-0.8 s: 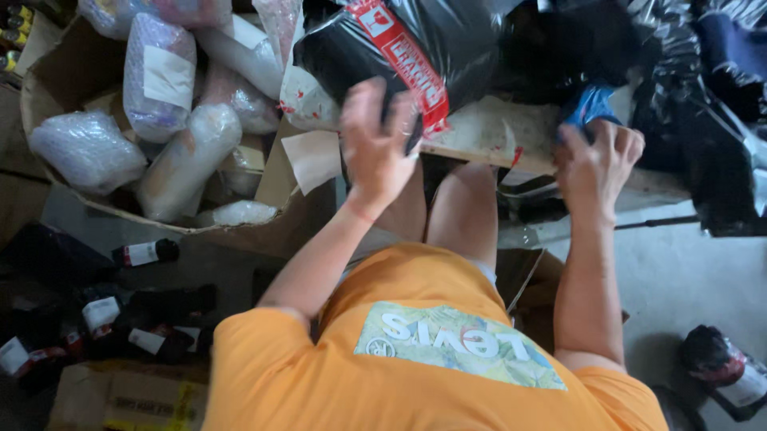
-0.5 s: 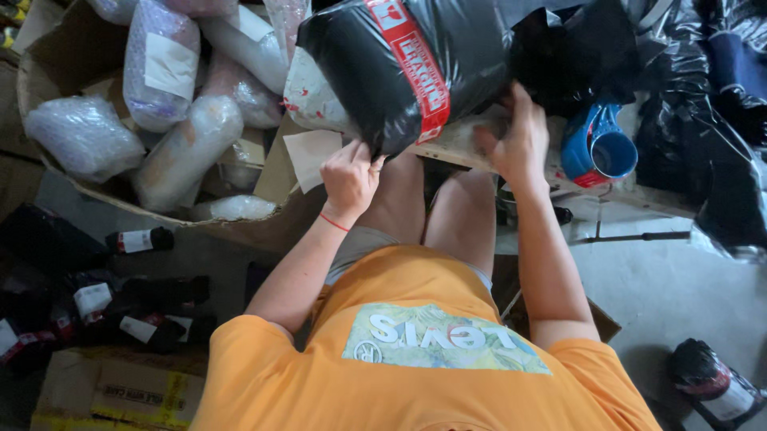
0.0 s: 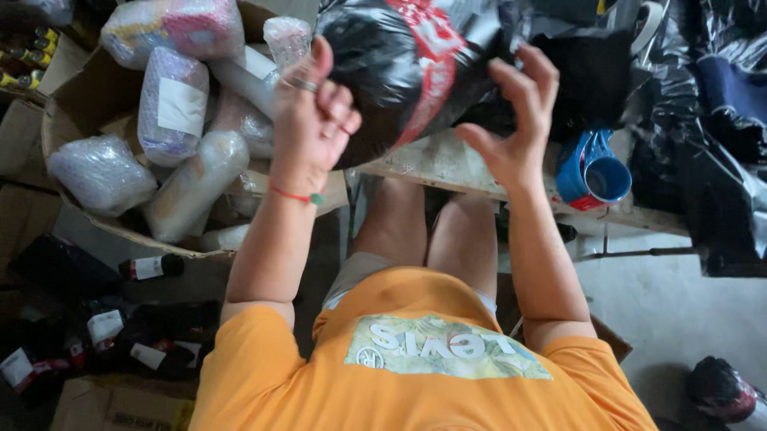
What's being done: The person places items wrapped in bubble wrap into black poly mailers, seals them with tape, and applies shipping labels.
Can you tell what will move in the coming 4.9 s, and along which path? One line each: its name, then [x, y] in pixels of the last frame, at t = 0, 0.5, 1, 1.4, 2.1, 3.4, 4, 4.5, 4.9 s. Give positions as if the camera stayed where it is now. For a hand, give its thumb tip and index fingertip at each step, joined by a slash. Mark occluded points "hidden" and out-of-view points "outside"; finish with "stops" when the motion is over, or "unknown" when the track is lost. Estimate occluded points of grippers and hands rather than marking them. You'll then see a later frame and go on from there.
black parcel with red fragile tape: [407, 66] [354, 55] [381, 93] [384, 100] [398, 104] [388, 92] stops
loose black plastic sheet: [581, 81] [581, 81] [581, 81] [581, 81] [581, 81] [536, 102] [546, 102] stops
left hand: [312, 43]/[308, 96] [258, 8]/[260, 1] [363, 45]/[344, 35] [313, 110]/[312, 110] [358, 94]/[340, 77] [356, 79]/[343, 92] [343, 75]/[331, 93] stops
right hand: [452, 129]/[501, 63] [421, 94]/[446, 33] [435, 143]/[469, 93] [474, 144]/[491, 123] [415, 137]/[421, 113] [566, 108]/[560, 105] [592, 101]/[603, 106] [595, 122]/[592, 106] [607, 141]/[627, 142]

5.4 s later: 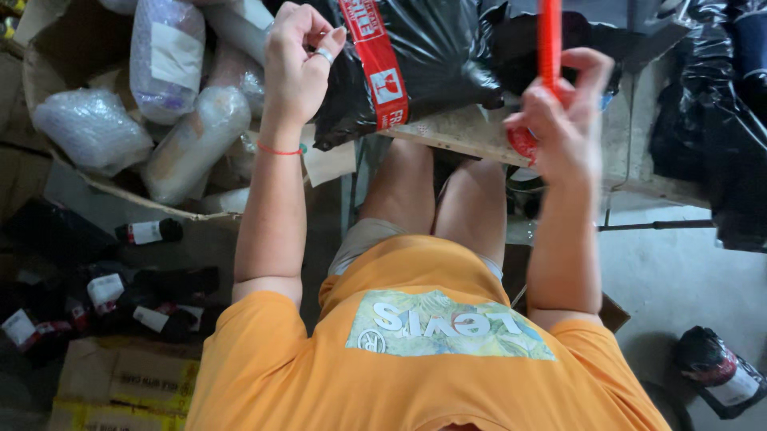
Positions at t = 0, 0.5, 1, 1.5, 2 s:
orange utility knife: [550, 54] [403, 89] [400, 82] [403, 83] [525, 49]
left hand: [339, 30]/[324, 41] [341, 33]/[326, 44] [338, 37]/[325, 45] [339, 37]/[325, 46] [300, 87]/[295, 107]
right hand: [538, 83]/[565, 61] [417, 99]/[415, 109] [400, 88]/[414, 107] [406, 89]/[423, 111] [535, 60]/[519, 62]

